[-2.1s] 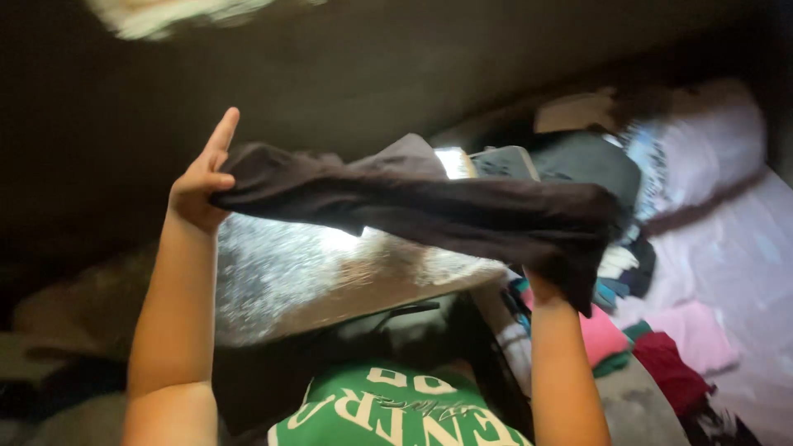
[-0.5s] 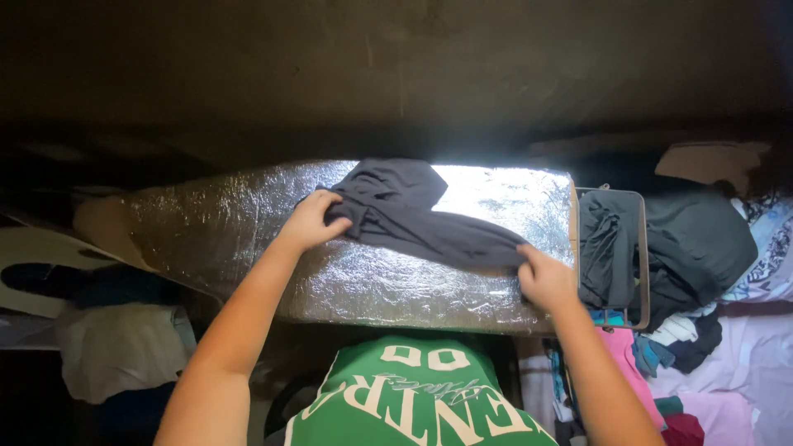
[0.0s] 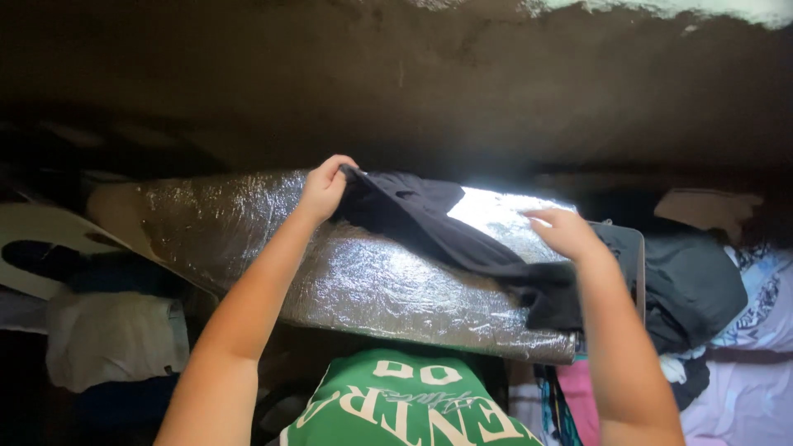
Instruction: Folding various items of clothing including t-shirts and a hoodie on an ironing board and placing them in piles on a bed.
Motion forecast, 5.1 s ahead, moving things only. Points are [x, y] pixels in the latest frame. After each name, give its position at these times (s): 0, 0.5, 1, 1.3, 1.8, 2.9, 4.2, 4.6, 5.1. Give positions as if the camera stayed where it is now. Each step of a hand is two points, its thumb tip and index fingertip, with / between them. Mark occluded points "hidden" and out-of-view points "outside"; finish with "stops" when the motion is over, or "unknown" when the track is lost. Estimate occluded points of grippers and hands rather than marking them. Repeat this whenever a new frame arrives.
dark purple-gray t-shirt: [440, 235] [463, 227] [475, 111] [438, 159] [441, 252] [444, 234] [459, 262] [398, 251] [410, 238]
left hand: [345, 171]/[354, 168] [324, 165]/[334, 150] [261, 30]/[265, 9] [197, 138]/[228, 129] [245, 315]/[264, 309] [341, 146]/[328, 140] [330, 249]/[323, 241] [325, 233]/[341, 245] [375, 239]/[376, 224]
right hand: [530, 225]/[524, 212] [547, 206]/[543, 184] [733, 84]/[714, 63] [677, 209]/[653, 206] [604, 338]/[598, 336] [553, 188]/[552, 175] [585, 266]/[587, 266] [405, 251]/[412, 218] [389, 245]/[407, 213]

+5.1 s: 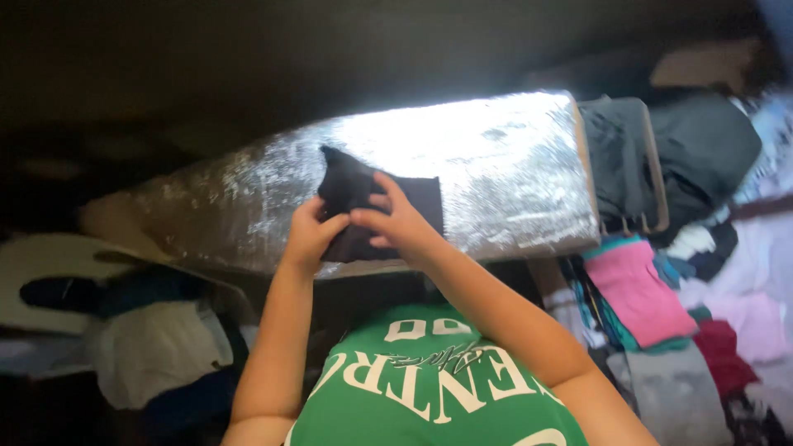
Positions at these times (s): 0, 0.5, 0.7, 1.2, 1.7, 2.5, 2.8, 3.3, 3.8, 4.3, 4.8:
dark purple-gray t-shirt: [378, 208] [502, 258] [493, 264] [635, 346] [659, 339] [650, 326] stops
dark gray zip hoodie: [700, 155] [700, 155] [700, 155] [700, 155] [700, 155] [737, 192] [737, 190] outside outside [559, 222] [428, 260]
left hand: [348, 217]/[347, 200] [425, 228]/[433, 216] [432, 222]/[419, 205] [557, 313]/[561, 280] [589, 290]/[590, 274] [616, 200]/[622, 190] [612, 205]/[612, 201] [728, 162]/[737, 169] [634, 248]/[626, 287] [414, 212]/[443, 194] [375, 262]/[372, 244]
right hand: [359, 221]/[374, 182] [533, 273]/[524, 266] [505, 280]/[515, 268] [626, 366]/[635, 365] [640, 373]/[677, 389] [608, 336]/[613, 324] [608, 324]/[610, 312] [626, 290]/[626, 283] [663, 250]/[671, 225] [549, 257]/[520, 221] [497, 285]/[498, 257]

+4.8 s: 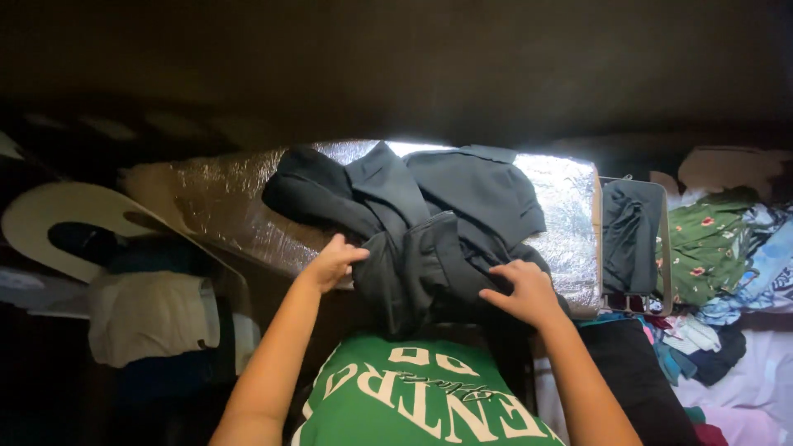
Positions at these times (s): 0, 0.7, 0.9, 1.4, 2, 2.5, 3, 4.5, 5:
dark gray zip hoodie: [421, 229] [426, 217] [428, 226] [442, 227] [440, 150] [434, 53] [449, 78] [488, 100] [433, 216]
left hand: [364, 248]/[365, 231] [207, 164]/[234, 145] [228, 201]/[267, 172] [358, 251]/[354, 226] [354, 126]/[357, 119] [327, 43]/outside [279, 40]/outside [352, 4]/outside [316, 258]/[320, 250]
right hand: [484, 296]/[491, 268] [580, 205]/[582, 201] [555, 220]/[560, 215] [490, 304]/[505, 293] [497, 172]/[503, 168] outside [697, 9]/outside [688, 138]/[691, 129] [541, 274]/[547, 264]

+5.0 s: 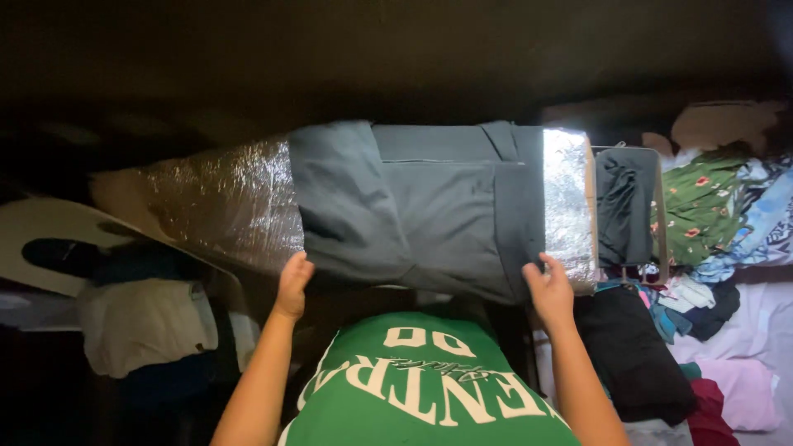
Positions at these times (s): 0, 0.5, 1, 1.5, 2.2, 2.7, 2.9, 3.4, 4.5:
dark gray zip hoodie: [421, 211] [405, 198] [395, 198] [398, 197] [420, 196] [423, 190] [427, 211] [424, 200] [394, 191]
left hand: [302, 260]/[307, 250] [338, 249]/[351, 227] [344, 282]/[381, 242] [360, 294]/[381, 245] [346, 281]/[366, 226] [317, 255]/[348, 240] [316, 294]/[328, 294] [320, 222]/[312, 212] [217, 197]/[180, 188]
right hand: [533, 265]/[539, 254] [460, 231]/[464, 212] [340, 123]/[335, 124] [464, 138]/[432, 111] [472, 264]/[472, 222] [531, 277]/[493, 254] [537, 310]/[510, 292] [534, 226]/[525, 207] [572, 144]/[578, 109]

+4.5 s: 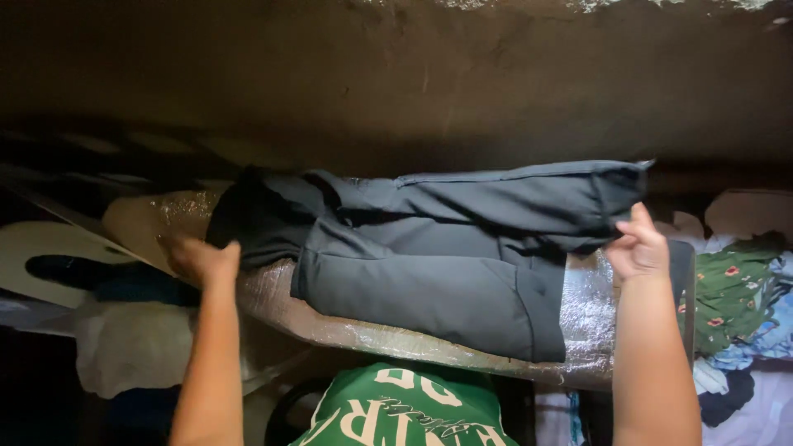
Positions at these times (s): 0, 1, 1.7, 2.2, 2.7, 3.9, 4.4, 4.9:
dark gray zip hoodie: [421, 254] [430, 255] [432, 263] [436, 264] [410, 259] [431, 287] [433, 295] [429, 282]
left hand: [236, 240]/[200, 229] [308, 228]/[306, 228] [375, 284]/[368, 265] [440, 242]/[444, 211] [435, 250]/[439, 219] [384, 244]/[391, 240] [432, 305]/[449, 252] [335, 268]/[321, 249]
right hand: [616, 226]/[624, 189] [604, 305]/[592, 298] [533, 306]/[522, 284] [492, 164]/[511, 173] [469, 158]/[455, 122] [681, 395]/[679, 389] [620, 417]/[624, 390] [548, 273]/[596, 240]

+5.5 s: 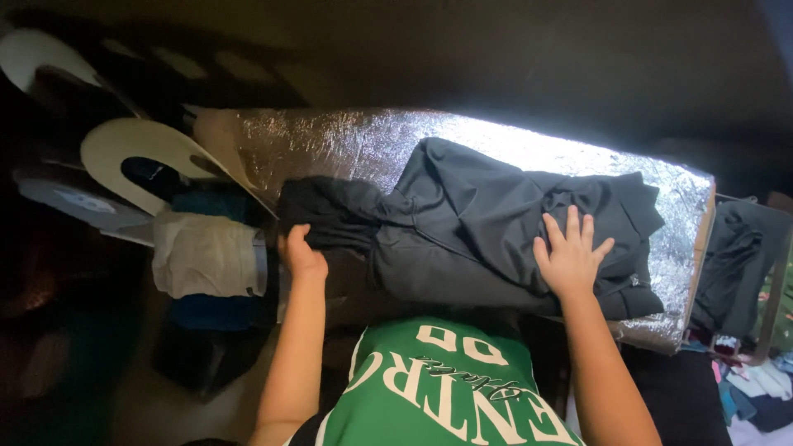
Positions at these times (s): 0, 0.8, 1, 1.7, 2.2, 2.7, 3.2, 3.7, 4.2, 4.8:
dark gray zip hoodie: [477, 229] [499, 237] [517, 244] [519, 240] [546, 268] outside outside outside outside outside
left hand: [302, 226]/[293, 210] [363, 228]/[363, 226] [392, 242]/[392, 227] [427, 246]/[434, 233] [455, 264]/[467, 262] [601, 423]/[602, 402] outside outside/[644, 444] outside [617, 400]/[626, 402]
right hand: [536, 241]/[547, 215] [597, 255]/[612, 263] [611, 264]/[616, 251] [487, 273]/[489, 248] [546, 317]/[605, 322] outside outside outside outside outside

